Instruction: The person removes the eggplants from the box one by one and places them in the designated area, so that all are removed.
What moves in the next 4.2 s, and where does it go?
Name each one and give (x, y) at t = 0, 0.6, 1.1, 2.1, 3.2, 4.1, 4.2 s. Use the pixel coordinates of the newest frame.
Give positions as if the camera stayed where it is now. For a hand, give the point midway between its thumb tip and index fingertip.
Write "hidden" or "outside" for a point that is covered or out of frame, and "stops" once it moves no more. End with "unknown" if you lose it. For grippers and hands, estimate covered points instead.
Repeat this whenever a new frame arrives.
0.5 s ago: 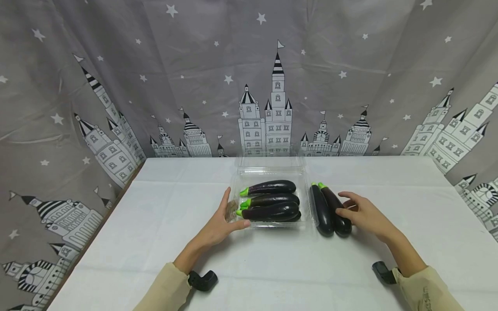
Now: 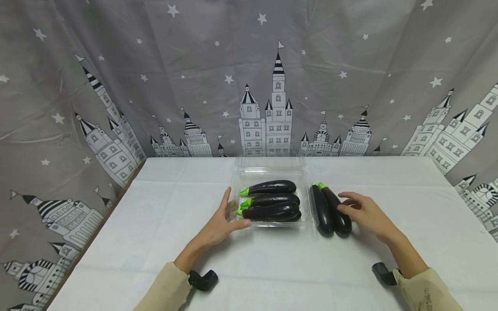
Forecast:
right hand: (327, 200) (326, 188) (308, 192) (264, 197) (253, 203) (255, 208) (256, 204)

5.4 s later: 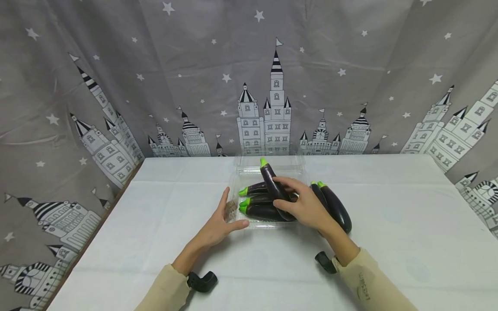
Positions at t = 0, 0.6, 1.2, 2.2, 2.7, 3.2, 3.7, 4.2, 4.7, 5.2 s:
dark purple eggplant: (277, 191) (281, 191) (284, 193) (321, 188) (353, 199) (364, 207) (359, 208) stops
right hand: (263, 190) (268, 188) (271, 190) (306, 185) (338, 193) (349, 200) (344, 203) (343, 203) (344, 206) (345, 207)

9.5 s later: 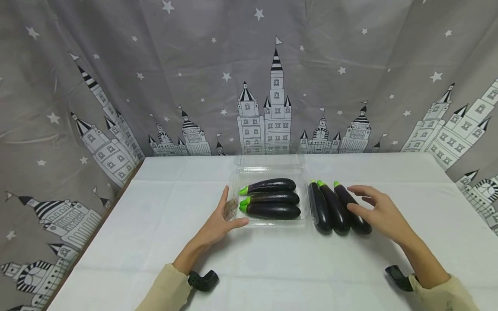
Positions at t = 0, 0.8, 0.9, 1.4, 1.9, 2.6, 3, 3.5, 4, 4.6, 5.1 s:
dark purple eggplant: (271, 210) (271, 210) (271, 210) (271, 210) (271, 210) (271, 210) (270, 211) (270, 213) (270, 212) (269, 206) (273, 197)
right hand: (337, 196) (305, 201) (300, 203) (285, 203) (264, 201) (258, 207) (256, 207) (256, 210) (256, 211) (255, 205) (258, 195)

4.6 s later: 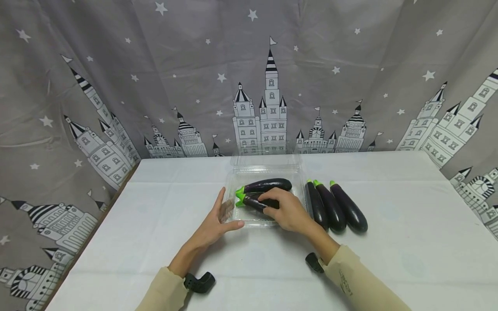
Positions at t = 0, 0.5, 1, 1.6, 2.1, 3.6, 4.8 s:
dark purple eggplant: (265, 206) (270, 198) (272, 195) (276, 191) (277, 191) (276, 187) (301, 193)
right hand: (251, 205) (254, 196) (258, 191) (263, 189) (265, 187) (265, 181) (290, 188)

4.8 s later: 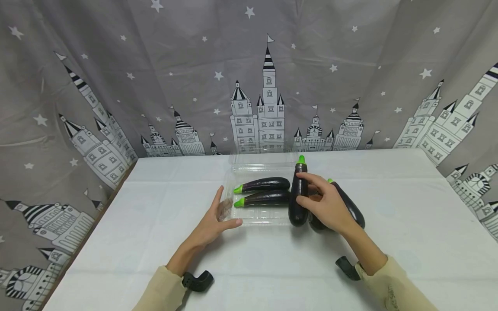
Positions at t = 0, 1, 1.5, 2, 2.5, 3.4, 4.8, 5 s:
dark purple eggplant: (299, 192) (343, 199) (370, 202) (381, 203) (373, 204) (366, 207) stops
right hand: (288, 186) (330, 191) (357, 192) (368, 191) (359, 193) (351, 195) (352, 202) (352, 202)

